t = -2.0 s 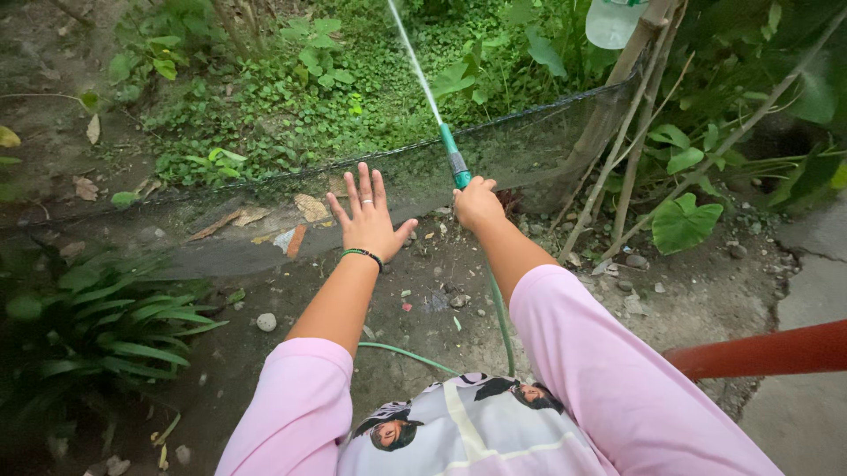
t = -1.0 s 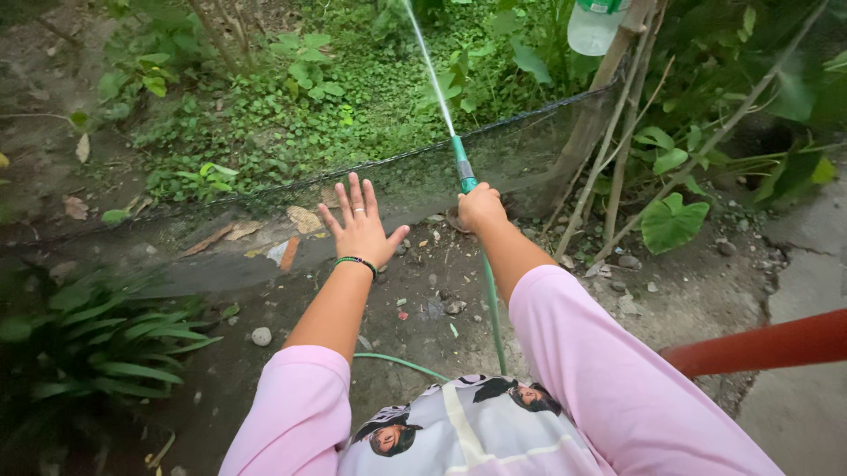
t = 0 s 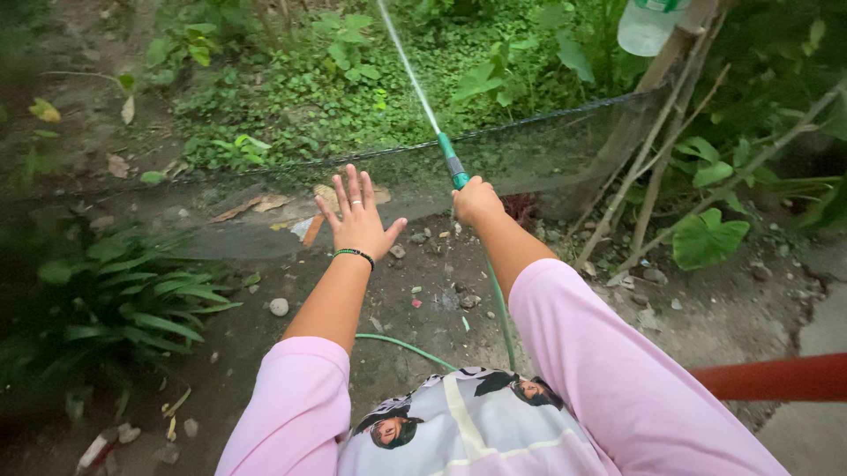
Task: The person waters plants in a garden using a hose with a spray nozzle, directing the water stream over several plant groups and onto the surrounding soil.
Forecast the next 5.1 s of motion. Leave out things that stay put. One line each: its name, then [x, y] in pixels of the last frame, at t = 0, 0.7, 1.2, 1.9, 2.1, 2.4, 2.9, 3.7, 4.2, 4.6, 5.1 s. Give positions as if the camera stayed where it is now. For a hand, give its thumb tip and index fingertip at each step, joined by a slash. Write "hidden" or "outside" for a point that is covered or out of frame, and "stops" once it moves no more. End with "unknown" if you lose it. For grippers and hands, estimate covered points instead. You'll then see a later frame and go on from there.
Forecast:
green garden hose with spray nozzle: [454, 164] [419, 162] [414, 164] [400, 172] [391, 176] [383, 175] [380, 165] [392, 157] [480, 148] [511, 126] [543, 135]
left hand: [403, 223]/[360, 172] [374, 226]/[326, 180] [373, 227]/[324, 181] [369, 228]/[318, 182] [363, 231]/[314, 186] [361, 231]/[309, 188] [364, 230]/[311, 186] [380, 227]/[331, 184] [445, 220]/[408, 169] [483, 213]/[470, 194] [516, 180]/[522, 183]
right hand: [455, 193]/[477, 189] [423, 190]/[444, 183] [418, 191]/[440, 185] [406, 194]/[424, 192] [397, 197]/[415, 193] [390, 198]/[408, 197] [386, 189]/[406, 190] [392, 178]/[410, 188] [474, 160]/[473, 172] [503, 143]/[501, 154] [535, 155]/[538, 166]

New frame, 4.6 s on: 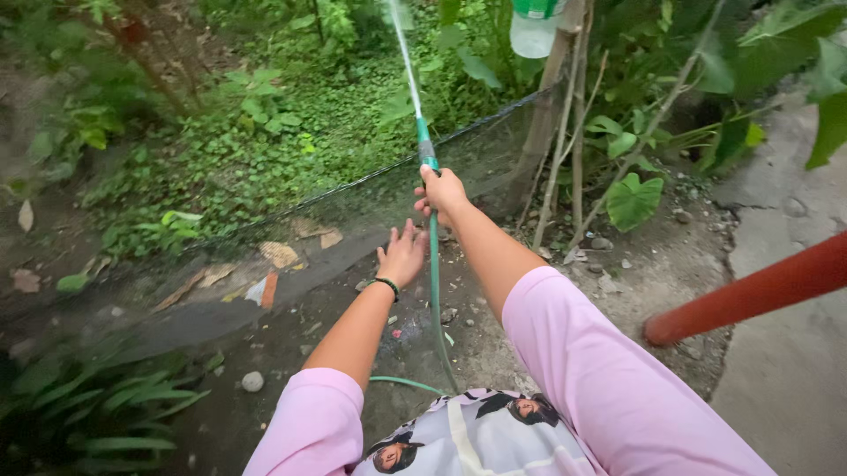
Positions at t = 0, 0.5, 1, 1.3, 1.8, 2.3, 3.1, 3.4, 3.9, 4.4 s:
green garden hose with spray nozzle: [426, 149] [458, 151] [384, 145] [328, 153] [289, 163] [279, 175] [227, 178] [215, 184] [149, 156] [164, 148]
left hand: [424, 236]/[407, 222] [447, 197]/[454, 197] [431, 231]/[416, 219] [368, 241]/[344, 223] [256, 354]/[227, 332] [199, 381]/[157, 336] [182, 389]/[148, 340] [181, 395]/[150, 344] [179, 393]/[139, 345] [179, 388]/[135, 336]
right hand: [424, 167]/[426, 177] [456, 171]/[462, 179] [385, 163]/[390, 178] [334, 185]/[336, 181] [302, 180]/[300, 185] [290, 186]/[291, 191] [252, 193]/[247, 200] [241, 198]/[238, 204] [194, 175]/[183, 176] [206, 164]/[193, 165]

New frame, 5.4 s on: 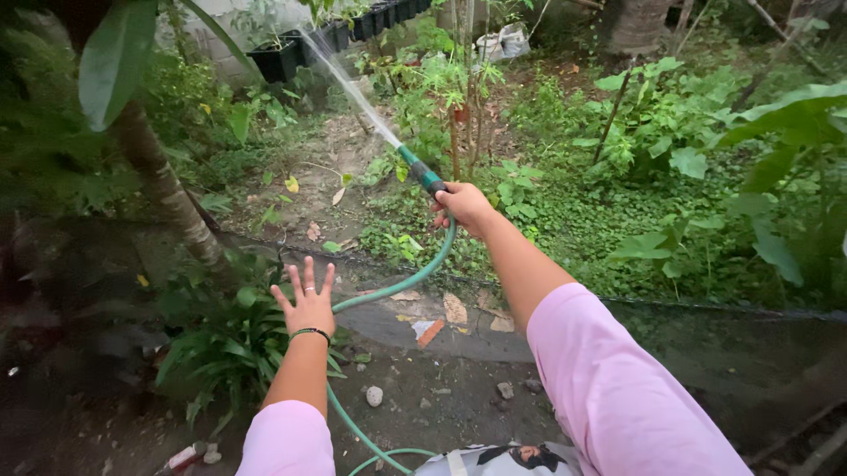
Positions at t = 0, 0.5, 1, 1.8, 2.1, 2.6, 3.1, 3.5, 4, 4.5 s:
green garden hose with spray nozzle: [421, 172] [441, 169] [445, 170] [464, 166] [466, 167] [469, 165] [476, 162] [481, 164] stops
left hand: [320, 312]/[329, 264] [334, 315]/[344, 269] [338, 314]/[349, 269] [344, 309]/[355, 263] [347, 309]/[356, 261] [359, 313]/[358, 262] [360, 308]/[359, 260] [365, 306]/[358, 258] stops
right hand: [439, 194]/[432, 189] [455, 196]/[450, 192] [461, 197]/[455, 193] [475, 191]/[469, 191] [477, 191]/[472, 189] [480, 191]/[475, 191] [485, 189]/[480, 190] [489, 189]/[482, 190] stops

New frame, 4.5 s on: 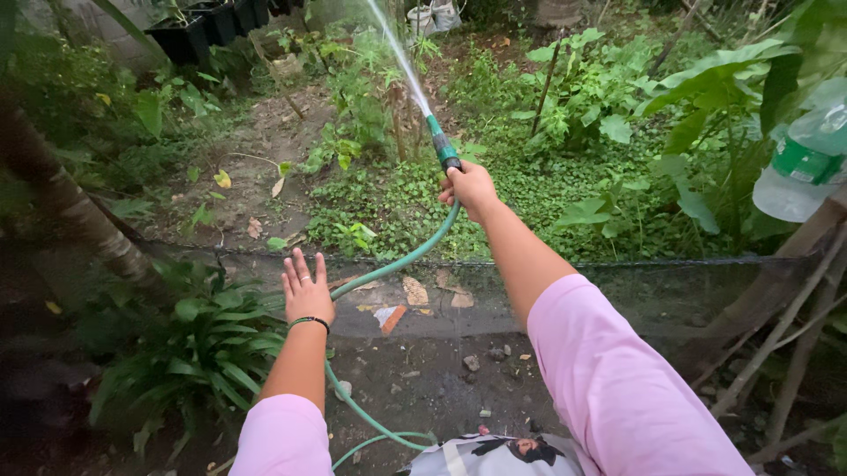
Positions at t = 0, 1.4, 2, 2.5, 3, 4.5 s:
left hand: [331, 301]/[317, 252] [331, 299]/[314, 250] [326, 302]/[308, 253] [315, 301]/[294, 252] [316, 297]/[296, 248] [315, 307]/[295, 258]

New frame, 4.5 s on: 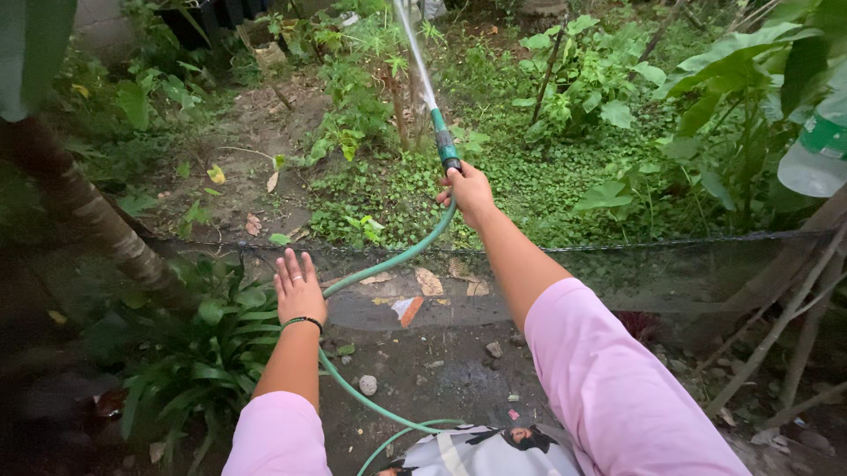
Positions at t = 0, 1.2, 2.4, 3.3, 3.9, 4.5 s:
green garden hose with spray nozzle: [445, 139] [439, 142] [428, 149] [422, 154] [416, 157] [410, 159]
left hand: [325, 301]/[303, 253] [322, 306]/[302, 257] [316, 312]/[294, 264] [309, 316]/[289, 268] [308, 323]/[286, 274] [306, 325]/[282, 275]
right hand: [451, 171]/[445, 168] [447, 173]/[440, 170] [438, 179]/[432, 176] [433, 185]/[427, 180] [427, 188]/[421, 184] [423, 189]/[416, 186]

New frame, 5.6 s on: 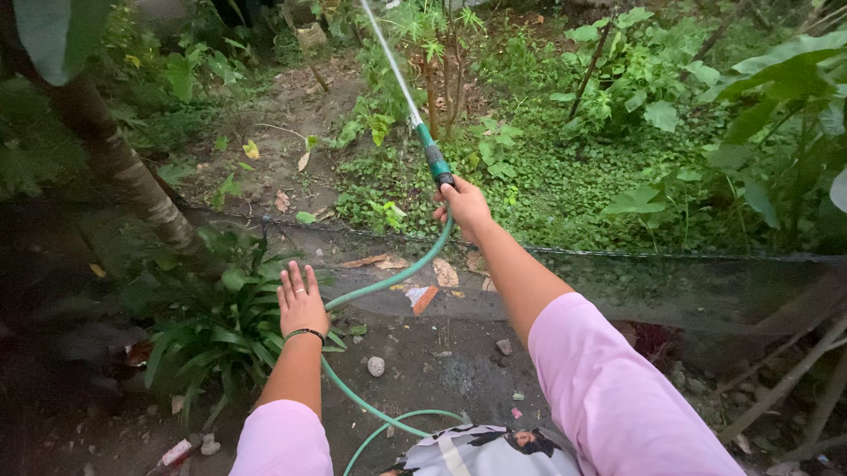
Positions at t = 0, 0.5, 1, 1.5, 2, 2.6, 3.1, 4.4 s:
green garden hose with spray nozzle: [433, 155] [428, 154] [425, 156] [414, 154] [409, 158] [400, 163] [370, 188] [376, 197]
left hand: [322, 313]/[305, 267] [324, 318]/[302, 268] [321, 319]/[300, 271] [319, 324]/[296, 276] [325, 331]/[299, 287] [316, 343]/[291, 297] [285, 373]/[255, 324] [296, 387]/[259, 338]
right hand: [446, 186]/[439, 180] [440, 186]/[434, 180] [438, 188]/[432, 181] [428, 186]/[422, 181] [426, 190]/[418, 188] [419, 197]/[411, 192] [386, 224]/[380, 218] [393, 231]/[387, 227]

